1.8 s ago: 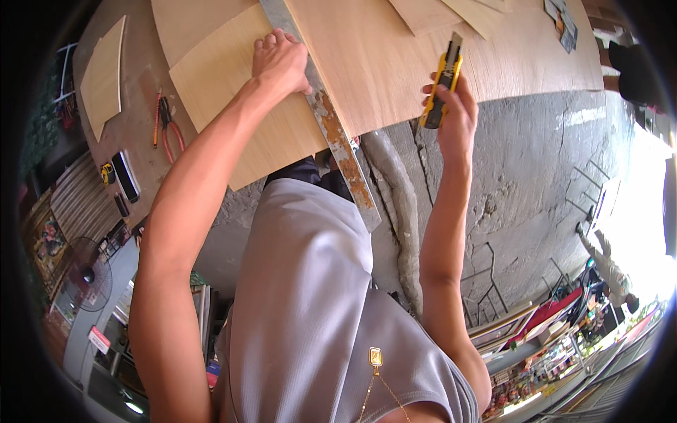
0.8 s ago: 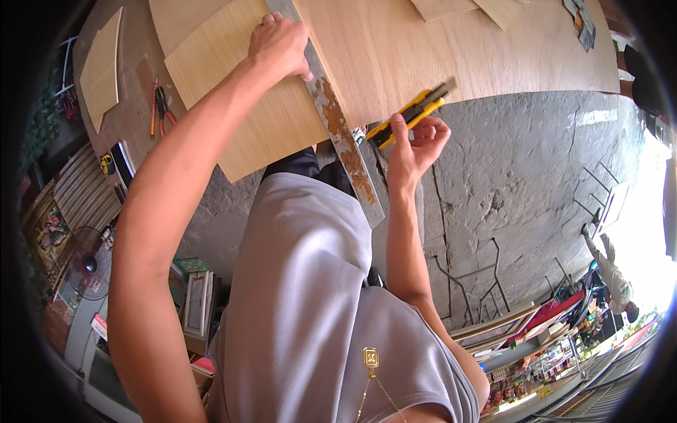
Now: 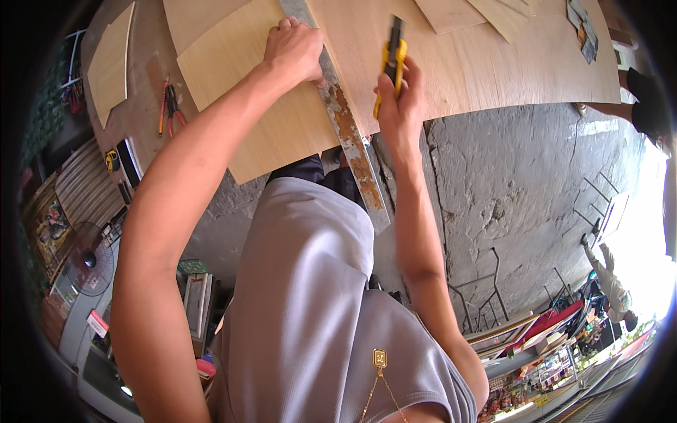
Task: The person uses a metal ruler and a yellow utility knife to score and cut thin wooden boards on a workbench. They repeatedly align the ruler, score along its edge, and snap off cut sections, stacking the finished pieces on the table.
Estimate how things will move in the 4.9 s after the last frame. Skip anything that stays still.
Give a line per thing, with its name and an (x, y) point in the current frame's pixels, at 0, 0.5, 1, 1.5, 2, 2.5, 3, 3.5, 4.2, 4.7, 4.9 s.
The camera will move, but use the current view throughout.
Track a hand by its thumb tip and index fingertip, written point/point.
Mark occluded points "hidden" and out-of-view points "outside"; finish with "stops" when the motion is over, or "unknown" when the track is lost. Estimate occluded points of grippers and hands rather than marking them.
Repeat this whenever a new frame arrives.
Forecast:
yellow utility knife: (391, 66) (326, 1) outside (318, 8) (339, 60) (360, 115) (384, 186) outside (319, 7) (347, 84) (362, 124)
left hand: (312, 86)/(303, 48) (317, 83)/(313, 54) (317, 89)/(312, 56) (318, 87)/(313, 52) (318, 88)/(306, 39) (319, 86)/(308, 46) (318, 87)/(303, 34) (318, 81)/(314, 53) (317, 81)/(315, 50) (319, 89)/(305, 42) (318, 89)/(308, 49)
right hand: (382, 78)/(400, 59) (326, 15)/outside (324, 7)/outside (327, 24)/(324, 12) (350, 81)/(344, 55) (373, 150)/(370, 116) (395, 208)/(392, 179) (331, 12)/outside (324, 21)/(321, 2) (361, 119)/(358, 80) (375, 163)/(373, 129)

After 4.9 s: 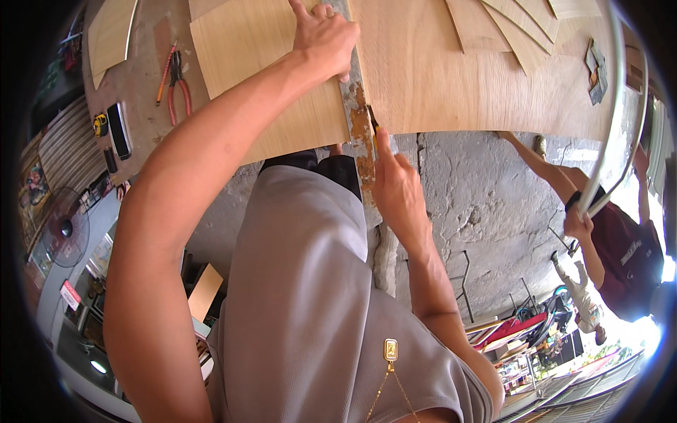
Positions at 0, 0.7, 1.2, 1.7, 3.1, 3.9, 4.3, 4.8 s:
yellow utility knife: (374, 125) (376, 147) (461, 132) (384, 7) outside (364, 46) (373, 116) (390, 217)
rusty metal ruler: (353, 87) (353, 83) (410, 26) stops
thin light plywood board: (277, 74) (277, 74) (277, 74) (278, 50) (279, 46) (279, 43) (284, 52) (296, 69)
left hand: (335, 82)/(332, 39) (335, 76)/(332, 18) (328, 6)/outside (332, 13)/outside (337, 14)/outside (330, 11)/outside (328, 5)/outside (317, 1)/outside
right hand: (381, 165)/(384, 131) (369, 165)/(390, 140) (453, 138)/(467, 125) (377, 21)/(385, 13) outside (360, 59)/(372, 60) (370, 130)/(378, 131) (385, 227)/(395, 217)

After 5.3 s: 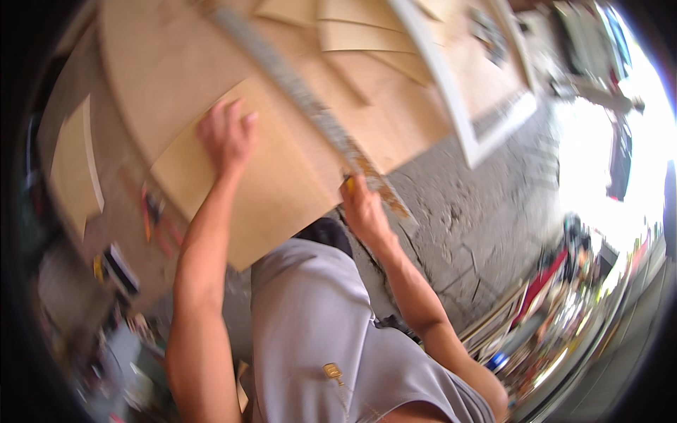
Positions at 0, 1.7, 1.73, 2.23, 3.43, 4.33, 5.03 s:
yellow utility knife: (348, 184) (328, 189) (334, 196) (377, 234) (349, 192) (265, 95) (286, 127)
left hand: (250, 115)/(238, 100) (258, 123)/(239, 100) (258, 123)/(238, 100) (254, 113)/(227, 92) (265, 121)/(242, 94) (261, 121)/(249, 98) (259, 119)/(244, 99)
right hand: (341, 190)/(349, 180) (326, 195)/(335, 192) (334, 206)/(342, 202) (371, 242)/(380, 240) (333, 193)/(344, 188) (262, 104)/(276, 102) (281, 134)/(296, 132)

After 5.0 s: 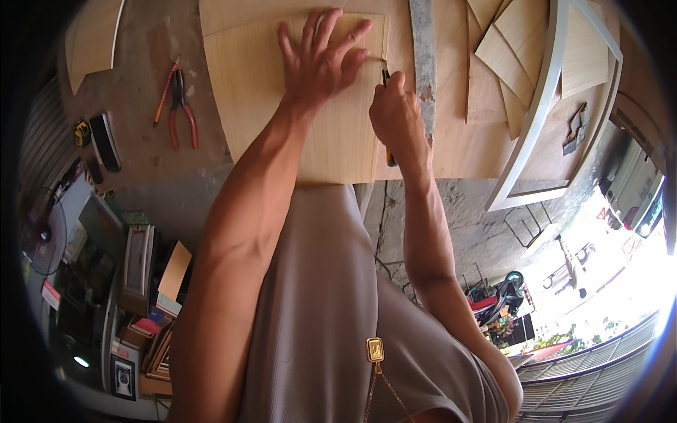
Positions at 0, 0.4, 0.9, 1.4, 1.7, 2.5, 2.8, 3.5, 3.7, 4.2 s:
yellow utility knife: (386, 82) (378, 145) (374, 227) (395, 43) (389, 37) (387, 55) (381, 114) (372, 225) (385, 178) (392, 36)
left hand: (364, 54)/(366, 24) (357, 48)/(361, 16) (357, 51)/(358, 17) (366, 53)/(369, 23) (366, 56)/(370, 26) (367, 55)/(368, 25) (363, 53)/(362, 18) (356, 47)/(356, 11) (361, 51)/(364, 16) (368, 57)/(369, 25)
right hand: (378, 87)/(391, 93) (372, 154)/(382, 158) (369, 231)/(375, 225) (386, 46)/(399, 47) (382, 43)/(393, 45) (381, 65)/(393, 69) (375, 119)/(386, 120) (367, 230)/(372, 233) (376, 179)/(383, 176) (383, 40)/(393, 47)

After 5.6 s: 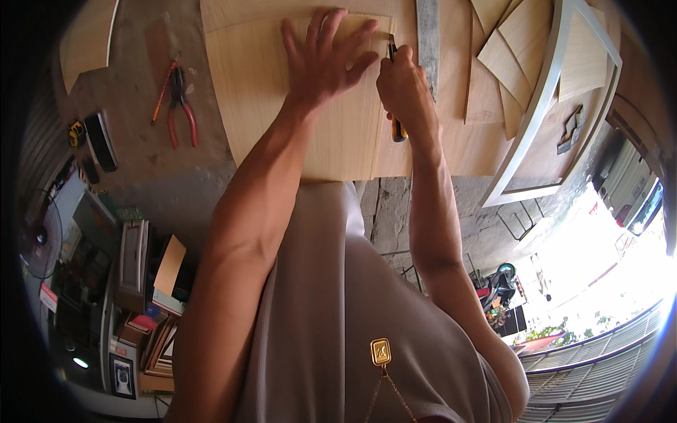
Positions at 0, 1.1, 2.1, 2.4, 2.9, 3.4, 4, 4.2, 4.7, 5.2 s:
yellow utility knife: (392, 55) (369, 179) (438, 140) (441, 155) (441, 155) (441, 155) (441, 155) (441, 155) (439, 144) (421, 108)
thin light plywood board: (300, 93) (306, 107) (302, 93) (300, 101) (304, 109) (305, 114) (297, 110) (297, 111) (299, 92) (300, 93)
left hand: (372, 55)/(374, 24) (362, 43)/(365, 11) (380, 38)/outside (385, 48)/outside (393, 63)/(345, 1) (382, 57)/(339, 6) (365, 41)/(325, 8) (370, 44)/(326, 8) (379, 35)/outside (381, 30)/outside
right hand: (389, 59)/(398, 66) (361, 184)/(371, 186) (415, 138)/(437, 132) (373, 127)/(379, 122) (379, 134)/(367, 143) (375, 137)/(363, 142) (368, 166)/(358, 168) (371, 167)/(359, 169) (421, 144)/(441, 139) (410, 112)/(419, 101)

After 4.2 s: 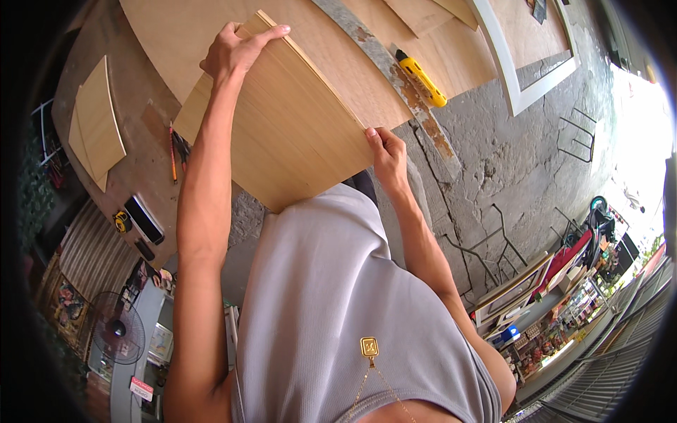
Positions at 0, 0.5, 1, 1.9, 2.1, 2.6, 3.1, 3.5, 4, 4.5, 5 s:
yellow utility knife: (421, 78) (413, 71) (364, 49) (313, 36) (312, 36) (324, 53) (366, 117) (379, 138) (382, 156) (427, 194) (380, 143)
thin light plywood board: (273, 114) (276, 107) (276, 105) (276, 105) (275, 103) (271, 105) (275, 108) (277, 109) (282, 117) stops
left hand: (286, 33)/(249, 36) (297, 27)/(249, 22) (300, 24)/(267, 17) (296, 18)/(271, 19) (292, 16)/(272, 18) (290, 15)/(272, 17) (284, 13)/(265, 16) (286, 13)/(266, 15) (294, 20)/(274, 24) (289, 31)/(269, 37) (288, 13)/(268, 18)
right hand: (368, 129)/(364, 140) (402, 85)/(416, 70) (362, 60)/(366, 49) (315, 48)/(326, 46) (316, 47)/(326, 45) (328, 65)/(339, 63) (374, 132)/(379, 129) (382, 152)/(389, 150) (383, 169)/(392, 168) (429, 209)/(433, 202) (377, 149)/(381, 136)

